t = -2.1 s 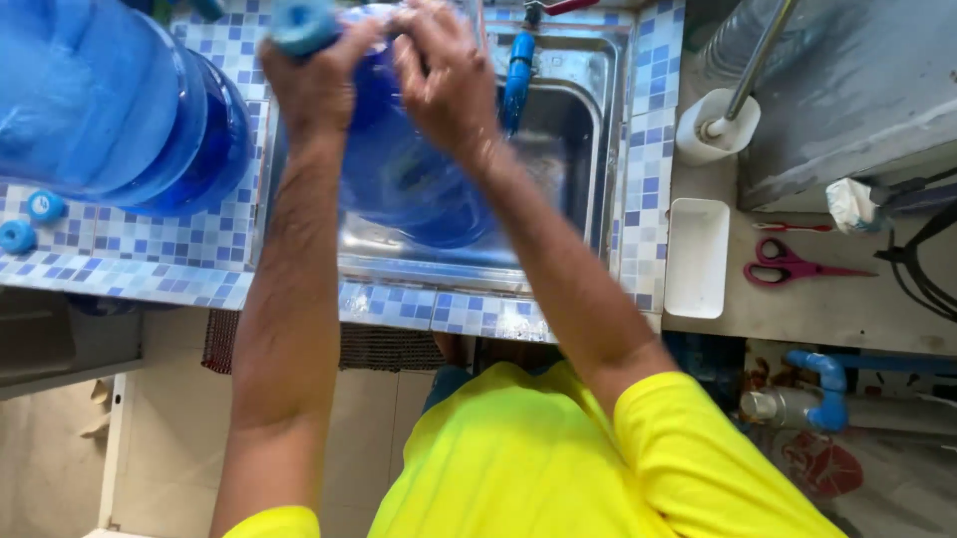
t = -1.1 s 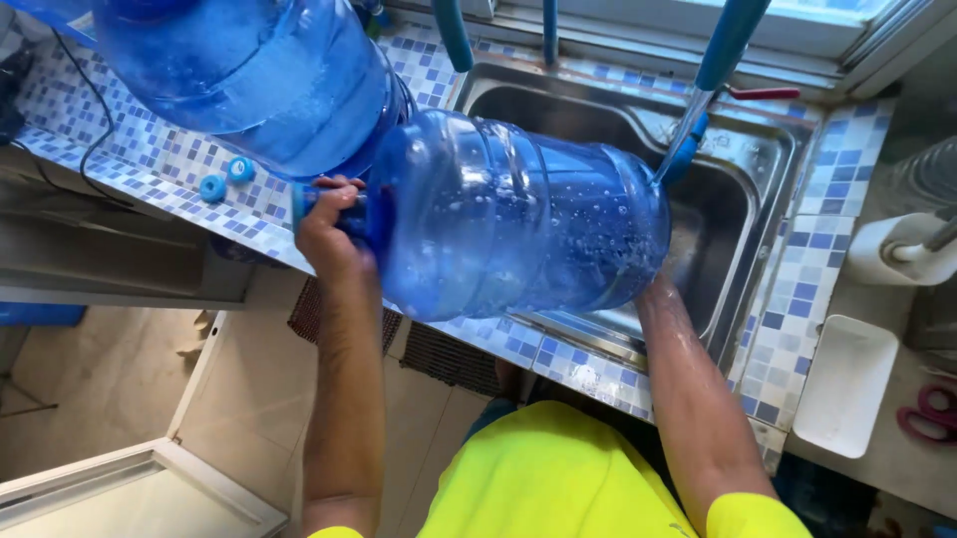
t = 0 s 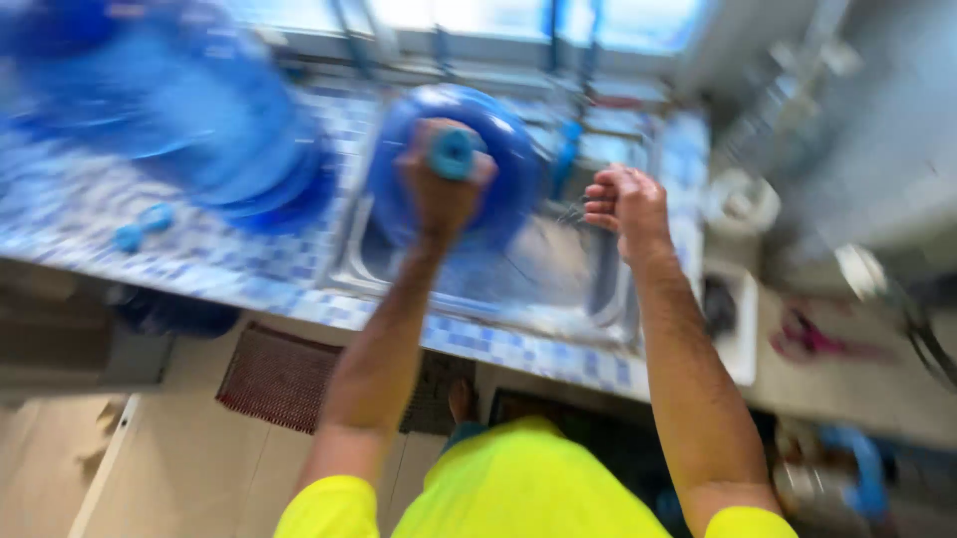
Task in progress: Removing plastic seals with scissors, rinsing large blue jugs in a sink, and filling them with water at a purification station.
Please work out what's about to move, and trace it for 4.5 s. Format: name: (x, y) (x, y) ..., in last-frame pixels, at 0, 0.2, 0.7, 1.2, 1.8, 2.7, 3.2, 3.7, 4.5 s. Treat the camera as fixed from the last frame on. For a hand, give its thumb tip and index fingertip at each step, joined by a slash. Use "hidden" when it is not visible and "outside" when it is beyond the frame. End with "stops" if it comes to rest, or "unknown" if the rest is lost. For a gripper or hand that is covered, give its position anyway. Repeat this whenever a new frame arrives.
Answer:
large blue water jug with yellow sticker: (453, 172) (441, 178) (434, 162) (455, 162) (470, 164) (489, 133) (481, 135) (477, 150) (473, 158)
blue jug cap: (452, 152) (459, 134) (453, 88) hidden hidden hidden hidden hidden hidden
left hand: (472, 156)/(465, 151) (481, 146)/(463, 123) (471, 93)/(447, 74) (489, 104)/(483, 104) (411, 79)/(445, 94) (348, 57)/(285, 25) (309, 59)/(274, 37) (340, 70)/(283, 42) (328, 73)/(285, 45)
right hand: (613, 169)/(601, 178) (551, 108)/(549, 106) (529, 114)/(502, 50) (447, 24)/(463, 66) (442, 51)/(463, 81) (507, 111)/(532, 148) (518, 106)/(537, 145) (516, 111)/(537, 148) (514, 117)/(536, 154)

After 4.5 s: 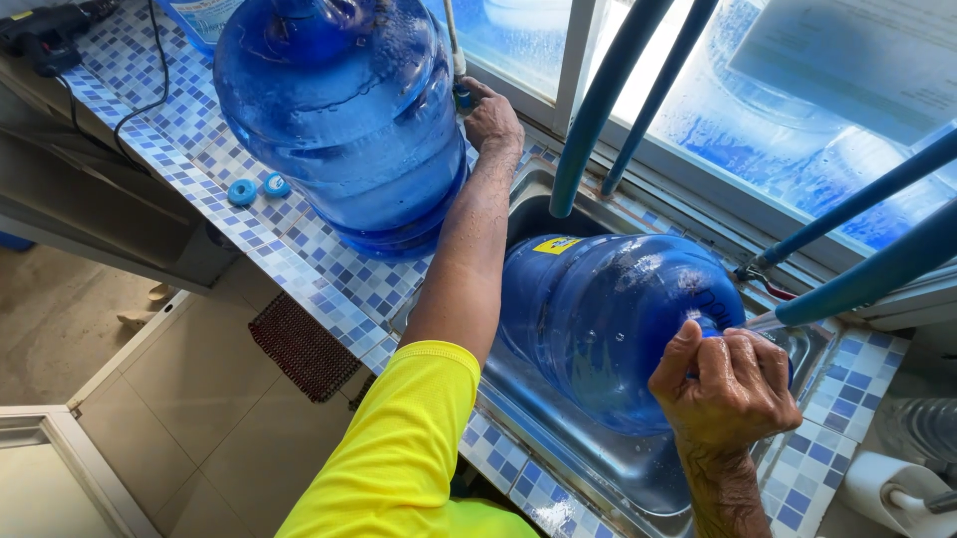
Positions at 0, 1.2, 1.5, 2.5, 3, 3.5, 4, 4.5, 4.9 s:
left hand: (491, 116)/(464, 77) (500, 125)/(466, 79) (499, 126)/(468, 79) (499, 132)/(470, 83) (499, 133)/(471, 86) (504, 139)/(472, 88) (505, 142)/(471, 89) (505, 142)/(472, 91) (529, 151)/(479, 107)

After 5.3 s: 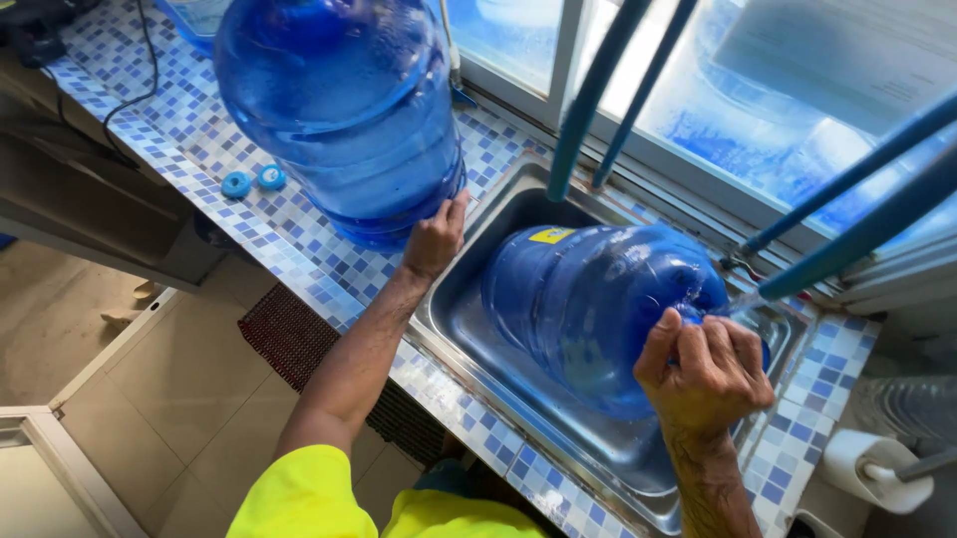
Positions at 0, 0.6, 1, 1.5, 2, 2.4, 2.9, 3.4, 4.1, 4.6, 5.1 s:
large blue water jug with yellow sticker: (606, 314) (590, 307) (580, 301) (570, 299) (566, 268) (543, 263) stops
large blue jug full of water: (344, 114) (291, 79) (268, 64) (286, 96) stops
blue jug cap: hidden hidden hidden hidden (712, 358) (678, 264) (687, 259) hidden hidden hidden hidden
left hand: (462, 213)/(469, 192) (402, 139)/(394, 112) (367, 106)/(359, 75) (509, 313)/(497, 241) (573, 293)/(563, 217) (515, 291)/(500, 256) (632, 306)/(658, 318) (705, 325)/(707, 326) (689, 294)/(700, 316) (667, 280)/(688, 298) (674, 281)/(684, 299)
right hand: (678, 311)/(675, 363) (669, 297)/(674, 331) (649, 286)/(655, 323) (602, 285)/(604, 328) (759, 358)/(702, 349) (709, 258)/(679, 265) (668, 267)/(670, 277) (739, 336)/(733, 335) (666, 339)/(670, 339) (660, 333)/(660, 337) (656, 341)/(661, 335)

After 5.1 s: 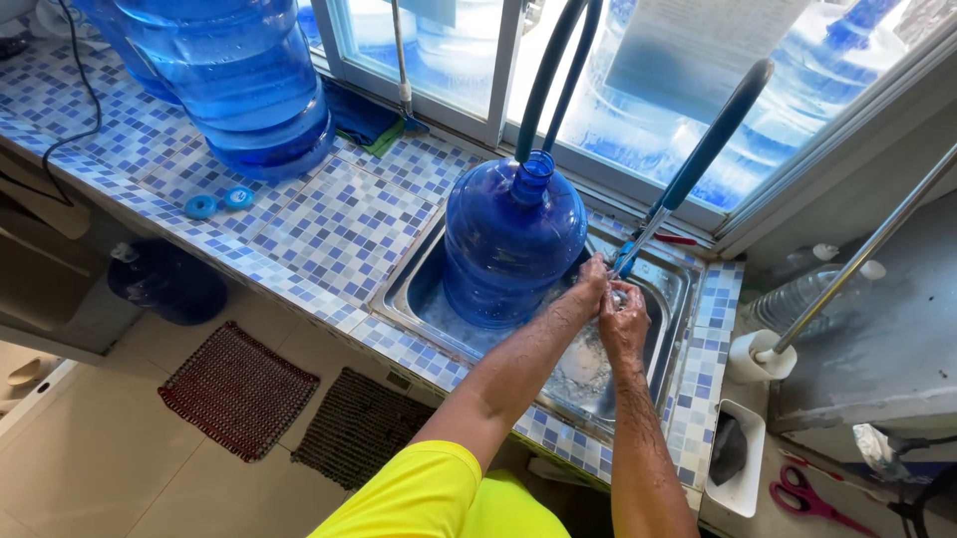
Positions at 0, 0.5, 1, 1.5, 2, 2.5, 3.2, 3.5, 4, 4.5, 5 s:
large blue water jug with yellow sticker: (513, 239) (513, 239) (513, 239) (513, 239) (513, 227) (543, 248) (495, 231) (483, 226) (426, 193) (441, 167) (473, 221)
left hand: (608, 252)/(617, 268) (610, 252)/(607, 270) (550, 340)/(549, 336) (338, 234)/(313, 197) (424, 243)/(418, 223) (426, 193)/(440, 201) (474, 156)/(461, 159) (455, 167)/(442, 161) (366, 167)/(389, 163) (367, 158)/(378, 148) (401, 165)/(409, 167)
right hand: (607, 285)/(610, 283) (607, 265)/(607, 277) (581, 343)/(587, 359) (525, 190)/(588, 166) (561, 175)/(577, 179) (682, 310)/(647, 297) (618, 273)/(579, 287) (608, 266)/(588, 281) (617, 292)/(593, 297) (489, 310)/(492, 317) (501, 334)/(496, 325)

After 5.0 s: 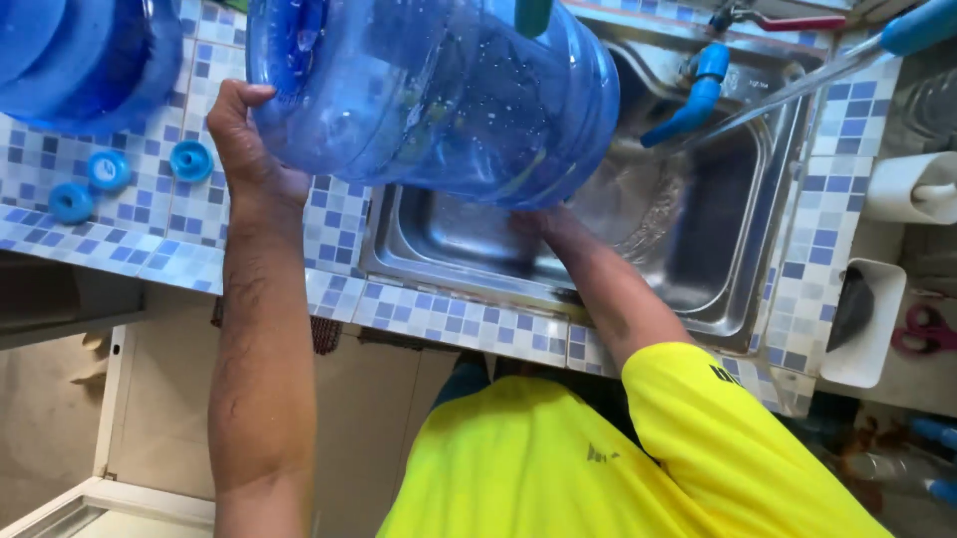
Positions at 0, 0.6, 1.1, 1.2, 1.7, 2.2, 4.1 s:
large blue water jug with yellow sticker: (426, 93) (359, 89) (403, 118) (417, 117) (635, 133) (628, 110) (508, 91)
left hand: (262, 87)/(282, 66) (168, 104)/(186, 113) (306, 181)/(304, 116) (336, 189)/(333, 128) (699, 219)/(594, 146) (666, 230)/(718, 169) unknown
right hand: (510, 205)/(501, 193) (535, 169)/(527, 171) (605, 133)/(597, 103) (610, 144)/(602, 118) (753, 110)/(745, 84) (829, 5)/(786, 3) (674, 152)/(675, 108)

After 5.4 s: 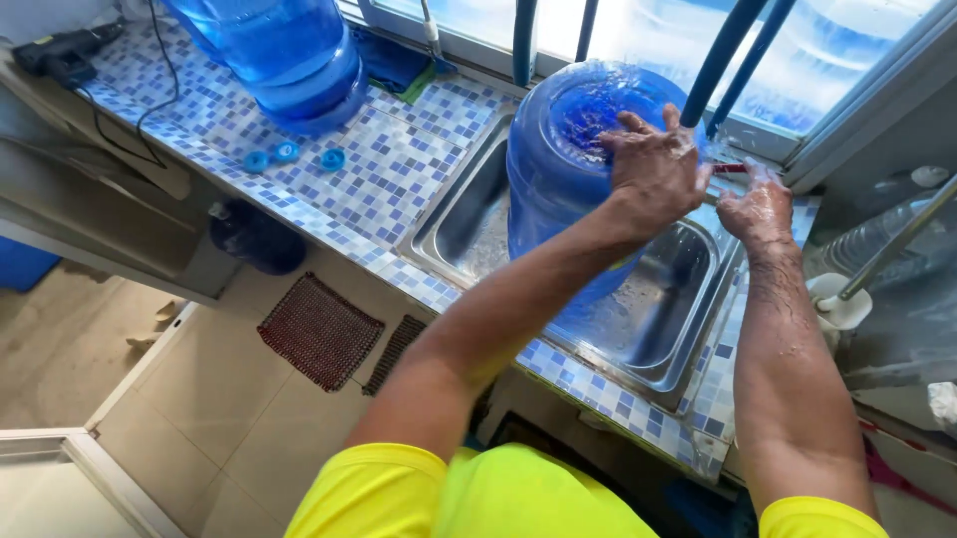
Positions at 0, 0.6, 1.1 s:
left hand: (706, 174)/(681, 125) (605, 234)/(666, 154) (649, 219)/(623, 134)
right hand: (726, 189)/(748, 160) (725, 195)/(736, 183) (714, 215)/(726, 188)

